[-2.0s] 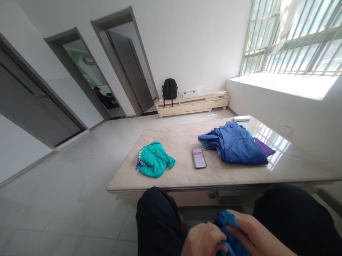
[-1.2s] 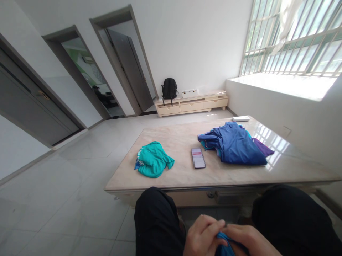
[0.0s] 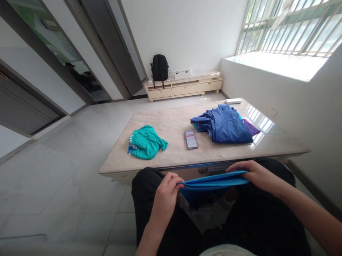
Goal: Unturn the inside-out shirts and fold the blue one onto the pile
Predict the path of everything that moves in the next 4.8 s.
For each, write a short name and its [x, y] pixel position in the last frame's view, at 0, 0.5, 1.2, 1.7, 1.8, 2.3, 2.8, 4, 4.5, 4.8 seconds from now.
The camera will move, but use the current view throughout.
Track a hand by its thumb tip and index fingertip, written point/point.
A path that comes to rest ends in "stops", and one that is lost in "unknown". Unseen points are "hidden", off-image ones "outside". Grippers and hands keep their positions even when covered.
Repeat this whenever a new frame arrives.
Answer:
blue T-shirt with white lettering: [212, 188] [198, 185] [200, 182] [199, 186] [199, 188] [199, 187] [201, 187] [215, 198] [232, 85] outside
left hand: [180, 182]/[185, 184] [171, 175]/[172, 176] [169, 177]/[171, 176] [171, 179]/[174, 180] [172, 179]/[174, 180] [171, 182]/[172, 183] [171, 182]/[172, 183] [177, 199]/[177, 199] outside outside
right hand: [245, 178]/[227, 174] [230, 188]/[220, 174] [229, 166]/[226, 168] [229, 173]/[225, 167] [226, 180]/[224, 170] [229, 174]/[227, 170] [235, 176]/[229, 173] [266, 190]/[261, 186] outside unknown

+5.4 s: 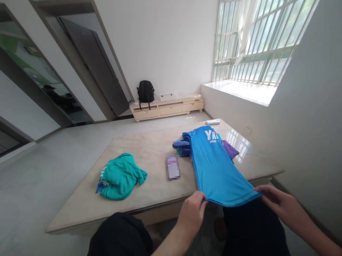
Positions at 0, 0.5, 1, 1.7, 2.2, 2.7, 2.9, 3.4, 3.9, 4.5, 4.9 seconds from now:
blue T-shirt with white lettering: [216, 167] [222, 184] [223, 186] [210, 165] [207, 165] [207, 165] [208, 165] [207, 165] [206, 165] [203, 158] [204, 154]
left hand: [205, 203]/[208, 204] [208, 241]/[211, 241] [214, 250]/[215, 250] [202, 195]/[202, 194] [205, 206]/[205, 205] [204, 206]/[203, 206] [203, 205]/[202, 204] [203, 204]/[203, 202] [196, 198]/[197, 196] [188, 189]/[189, 187] [182, 183]/[183, 182]
right hand: [261, 196]/[257, 193] [283, 230]/[275, 220] [294, 241]/[279, 223] [253, 191]/[256, 187] [250, 190]/[254, 186] [248, 189]/[253, 186] [248, 190]/[253, 186] [250, 191]/[254, 187] [246, 184]/[247, 182] [208, 150]/[210, 148] [208, 148]/[209, 147]

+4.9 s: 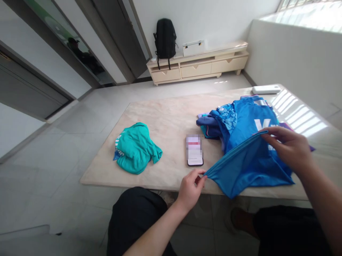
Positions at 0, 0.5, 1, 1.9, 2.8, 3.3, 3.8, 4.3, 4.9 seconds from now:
blue T-shirt with white lettering: [250, 146] [249, 148] [254, 147] [253, 147] [256, 140] [258, 127] [258, 132] [258, 133] [260, 133]
left hand: [206, 177]/[207, 174] [206, 181]/[207, 178] [208, 180]/[206, 179] [205, 180]/[208, 179] [196, 175]/[198, 170] [193, 171]/[195, 171] [196, 174]/[199, 176] [199, 177]/[202, 179] [199, 177]/[202, 180]
right hand: [262, 136]/[261, 133] [260, 149]/[254, 144] [249, 157]/[236, 154] [216, 185]/[224, 187] [282, 120]/[270, 114] [257, 77]/[256, 71] [268, 117]/[273, 115] [260, 107]/[267, 111] [280, 105]/[287, 102]

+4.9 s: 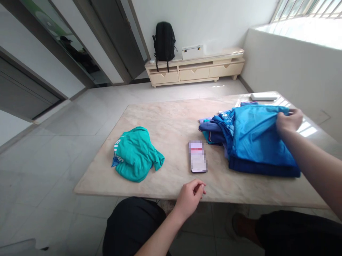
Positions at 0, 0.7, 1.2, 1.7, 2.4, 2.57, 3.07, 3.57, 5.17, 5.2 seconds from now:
blue T-shirt with white lettering: [259, 139] [254, 137] [250, 136] [252, 137] stops
teal green T-shirt: [136, 154] [136, 154] [136, 154] [136, 154] [136, 154] [136, 154] [136, 154] [140, 156] outside outside
crumpled blue shirt: [115, 161] [115, 161] [115, 161] [115, 161] [115, 161] [115, 161] [115, 161] [115, 161] [126, 171] [125, 170]
left hand: [204, 185]/[207, 188] [205, 186]/[207, 189] [205, 189]/[209, 191] [205, 187]/[207, 189] [202, 190]/[205, 189] [179, 173]/[182, 172] [145, 165]/[143, 158] [151, 166]/[149, 164] [151, 170]/[149, 160] [150, 168]/[148, 160]
right hand: [280, 113]/[286, 110] [232, 118]/[238, 112] [226, 116]/[229, 115] [245, 139]/[245, 130] [244, 169]/[247, 154] [242, 175]/[246, 160] [240, 178]/[244, 163] [244, 178]/[245, 163] outside outside

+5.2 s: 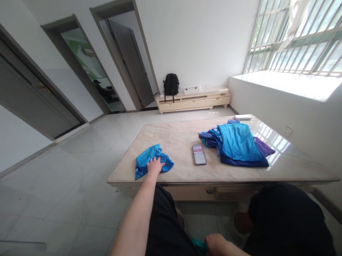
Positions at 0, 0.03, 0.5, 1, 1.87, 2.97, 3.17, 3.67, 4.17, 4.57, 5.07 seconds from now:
teal green T-shirt: [199, 246] [199, 245] [206, 199] [206, 221] [207, 212] [207, 214] [203, 204] [205, 211] [208, 214] [209, 220] [207, 222]
left hand: [166, 164]/[164, 158] [165, 162]/[163, 158] [205, 192]/[206, 189] [197, 199]/[201, 200] [200, 202]/[202, 204] [207, 195]/[201, 190] [198, 182]/[195, 177] [201, 195]/[202, 189] [211, 201]/[213, 194] [203, 211]/[204, 205] [208, 207]/[212, 204]
right hand: outside/[206, 254] [209, 255]/[206, 252] [212, 199]/[205, 199] [216, 197]/[212, 203] [215, 196]/[213, 199] unknown

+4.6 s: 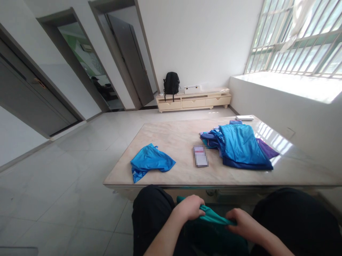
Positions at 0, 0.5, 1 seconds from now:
left hand: [205, 215]/[206, 209] [211, 212]/[215, 208] [209, 218]/[210, 211]
right hand: [230, 228]/[233, 231] [219, 230]/[215, 227] [216, 224]/[220, 224]

